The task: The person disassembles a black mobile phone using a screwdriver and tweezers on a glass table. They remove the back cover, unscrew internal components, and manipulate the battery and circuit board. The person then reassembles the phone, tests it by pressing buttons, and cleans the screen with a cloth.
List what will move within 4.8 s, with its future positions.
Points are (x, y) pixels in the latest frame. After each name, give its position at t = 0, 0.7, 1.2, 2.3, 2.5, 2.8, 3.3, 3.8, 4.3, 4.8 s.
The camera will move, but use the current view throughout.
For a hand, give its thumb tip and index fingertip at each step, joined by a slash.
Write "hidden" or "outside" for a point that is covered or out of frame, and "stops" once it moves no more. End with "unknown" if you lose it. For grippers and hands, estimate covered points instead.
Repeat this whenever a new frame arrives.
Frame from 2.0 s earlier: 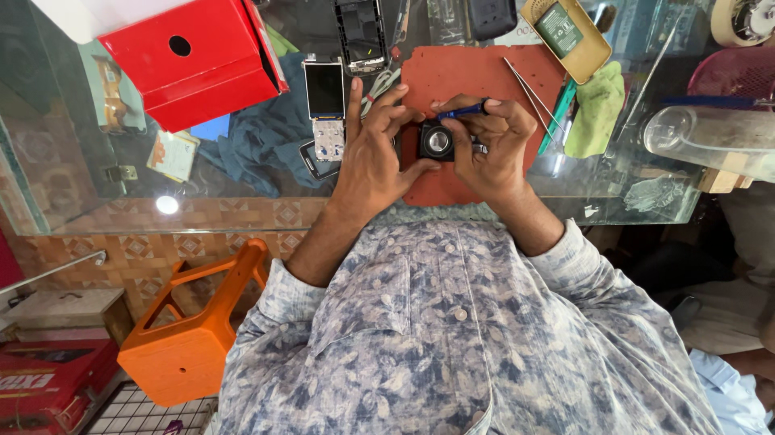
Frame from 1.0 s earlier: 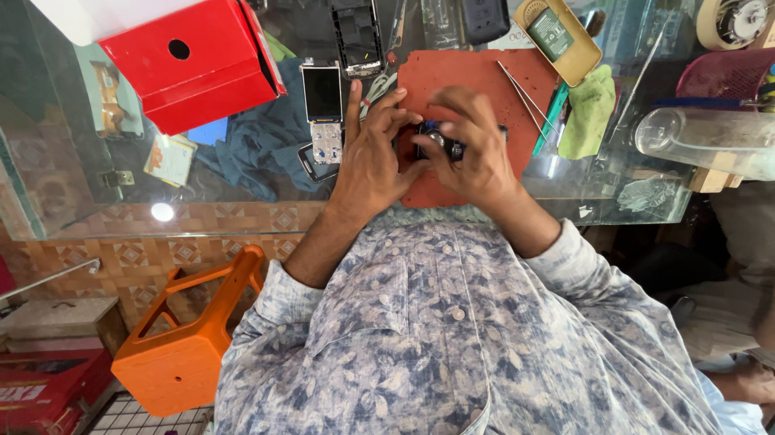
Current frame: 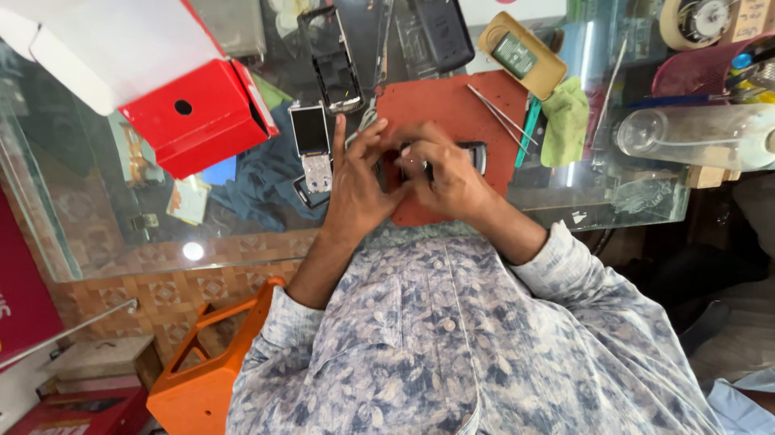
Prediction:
black mobile phone: (443, 162) (432, 154) (403, 164) stops
blue screwdriver: (412, 162) (418, 151) (423, 142) (526, 159) (525, 160) (520, 162) (523, 183) (493, 195) (482, 199) (465, 176)
black phone back cover: (443, 31) (443, 31) (443, 31) (395, 48) (395, 49) (389, 32) (403, 66) stops
left hand: (412, 178)/(376, 133) (408, 172)/(377, 125) (404, 173)/(363, 118) (387, 49)/(385, 50) (390, 66)/(383, 61) (391, 60)/(391, 59) (432, 165)/(416, 148) (447, 193)/(426, 169) (448, 192)/(432, 172) (435, 177)/(431, 146)
right hand: (405, 160)/(415, 157) (405, 162)/(389, 149) (407, 150)/(432, 140) (501, 167)/(553, 149) (499, 169)/(552, 148) (494, 170)/(546, 150) (506, 184)/(565, 183) (474, 198)/(524, 201) (470, 200)/(504, 204) (463, 176)/(482, 174)

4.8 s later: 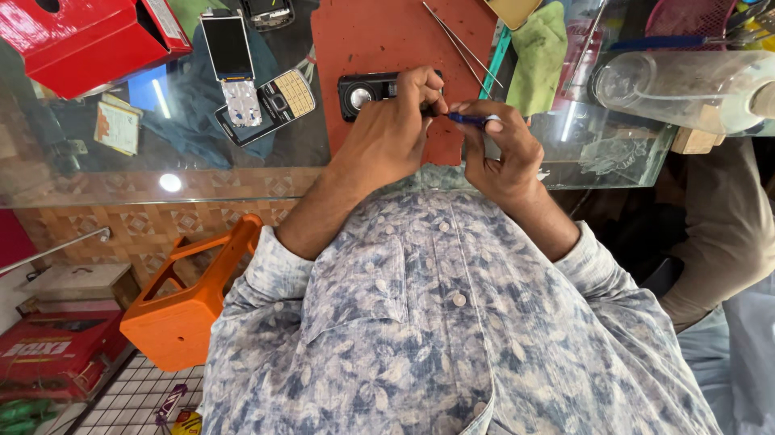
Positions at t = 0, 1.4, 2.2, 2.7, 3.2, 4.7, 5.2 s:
blue screwdriver: (467, 118) (455, 118) (440, 111) (435, 114) (451, 114) (486, 117) (511, 116)
left hand: (429, 118)/(428, 79) (427, 123)/(422, 92) (428, 123)/(426, 92) (428, 121)/(423, 94) (429, 124)/(422, 94) outside outside
right hand: (464, 119)/(491, 116) (426, 119)/(475, 110) (428, 132)/(458, 119) (433, 131)/(456, 125) (422, 124)/(467, 120) (462, 118)/(515, 127) (482, 115)/(546, 125)

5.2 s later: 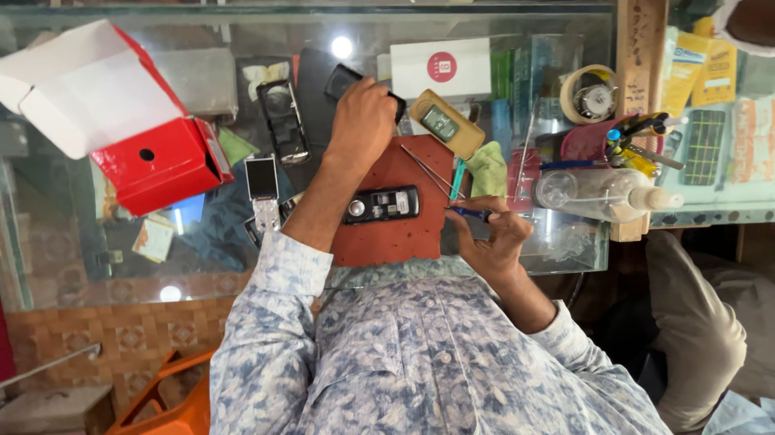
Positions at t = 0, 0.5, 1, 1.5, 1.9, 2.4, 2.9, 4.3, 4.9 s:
blue screwdriver: (469, 213) (482, 219) (442, 262) (424, 263) (380, 229) (366, 213) (353, 218) (355, 219) (403, 207)
black phone back cover: (362, 92) (379, 112) stops
left hand: (389, 106)/(387, 109) (384, 186)/(372, 175) (403, 254)/(380, 237) (396, 256)/(375, 242) (364, 231)/(341, 223) (350, 234)/(335, 215) (358, 219)/(335, 186) (358, 218)/(347, 182) (373, 218)/(342, 184)
right hand: (448, 213)/(493, 218) (459, 220)/(514, 227) (420, 264)/(471, 264) (408, 267)/(440, 263) (381, 232)/(396, 220) (369, 217)/(379, 206) (354, 223)/(349, 210) (368, 224)/(345, 214) (394, 209)/(412, 197)

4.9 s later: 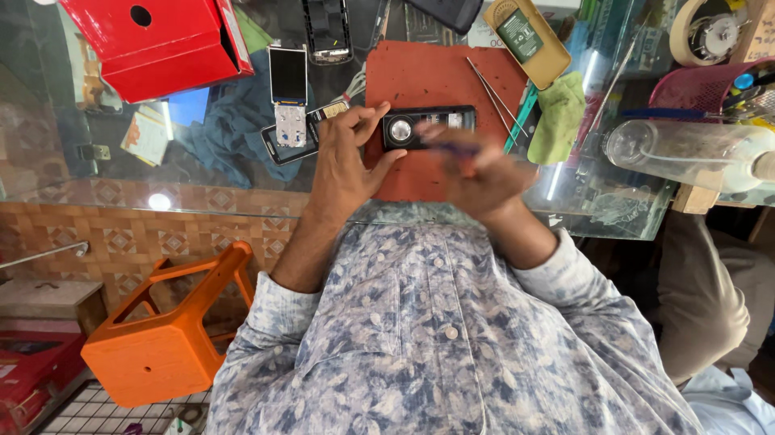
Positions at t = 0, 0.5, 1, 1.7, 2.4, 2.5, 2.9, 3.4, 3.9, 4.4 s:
black mobile phone: (429, 126) (434, 128) (430, 128) (431, 144) (437, 143) (436, 143) (439, 143) (448, 135) stops
blue screwdriver: (451, 146) (521, 143) (463, 125) (464, 137) (471, 142) (470, 143) (471, 142) (487, 125) stops
left hand: (402, 153)/(372, 108) (422, 154)/(396, 99) (378, 152)/(376, 142) (383, 151)/(383, 136) (393, 149)/(393, 133) (393, 148)/(394, 131) (393, 141)/(391, 131) (356, 133)/(357, 135) (300, 118)/(301, 122) (282, 108)/(284, 117)
right hand: (436, 147)/(469, 136) (504, 149)/(559, 137) (436, 155)/(458, 88) (429, 177)/(456, 126) (433, 178)/(458, 130) (432, 178)/(457, 129) (433, 178)/(459, 128) (450, 160)/(479, 116) stops

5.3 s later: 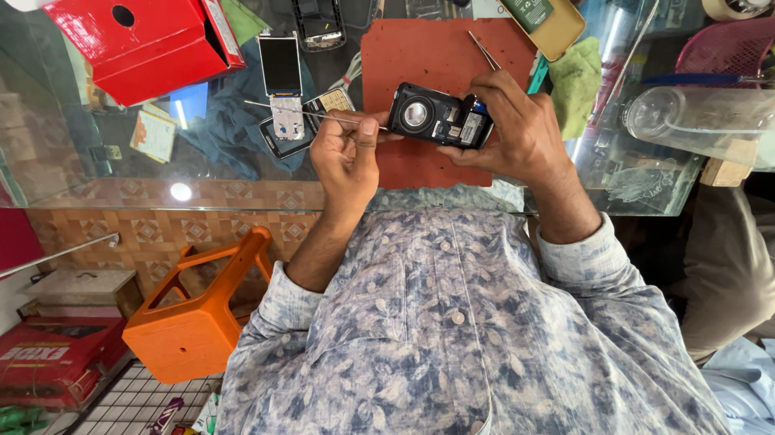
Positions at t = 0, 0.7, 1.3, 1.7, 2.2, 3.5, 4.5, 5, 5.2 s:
black mobile phone: (440, 117) (446, 119) (446, 120) (445, 119) (443, 120) (439, 125) (455, 117) (467, 119) (462, 116)
blue screwdriver: (480, 106) (486, 107) (486, 112) (482, 109) (481, 111) (482, 113) (498, 109) stops
left hand: (370, 123)/(370, 121) (365, 121)/(364, 121) (374, 126)/(376, 127) (378, 126)/(385, 129) (377, 125)/(384, 131) (373, 131)/(379, 129) (299, 121)/(270, 69) (361, 140)/(327, 66) (417, 167)/(389, 91)
right hand: (442, 142)/(473, 93) (445, 143)/(480, 94) (447, 147)/(483, 97) (451, 147)/(480, 95) (449, 149)/(480, 94) (443, 159)/(475, 99) (461, 141)/(495, 99) (464, 143)/(501, 101) (460, 142)/(502, 94)

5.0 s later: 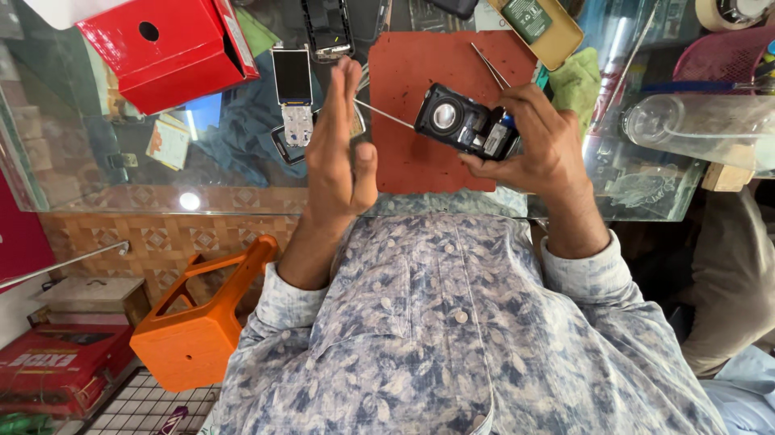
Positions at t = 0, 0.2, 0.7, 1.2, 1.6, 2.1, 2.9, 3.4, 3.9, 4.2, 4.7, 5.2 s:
black mobile phone: (466, 123) (462, 121) (458, 116) (428, 148) (426, 153) (402, 123) (408, 130) (407, 125) (423, 118) (429, 120) (422, 111) (447, 89)
blue screwdriver: (506, 118) (502, 115) (500, 108) (469, 131) (463, 136) (490, 104) hidden hidden (585, 101) stops
green phone battery: (527, 18) (527, 18) (527, 18) (527, 18) (527, 18) (527, 18) (527, 21) (537, 89) (440, 128) (433, 137) (422, 140) hidden
left hand: (365, 143)/(333, 74) (418, 169)/(391, 98) (404, 163)/(389, 95) (380, 163)/(414, 101) (385, 167)/(414, 118) (372, 116)/(413, 97) (374, 116)/(430, 113) (376, 107)/(429, 106) (392, 103)/(442, 106) (400, 103)/(441, 118) (392, 102)/(439, 94) (430, 108)/(415, 56)
right hand: (465, 148)/(500, 106) (461, 146)/(500, 100) (461, 142)/(497, 97) (431, 181)/(452, 121) (427, 182)/(453, 127) (479, 117)/(487, 104) (523, 43)/(541, 21) (537, 95)/(540, 81) (452, 135)/(456, 106) (443, 132)/(435, 113) (428, 166)/(428, 122) (462, 114)/(440, 101)

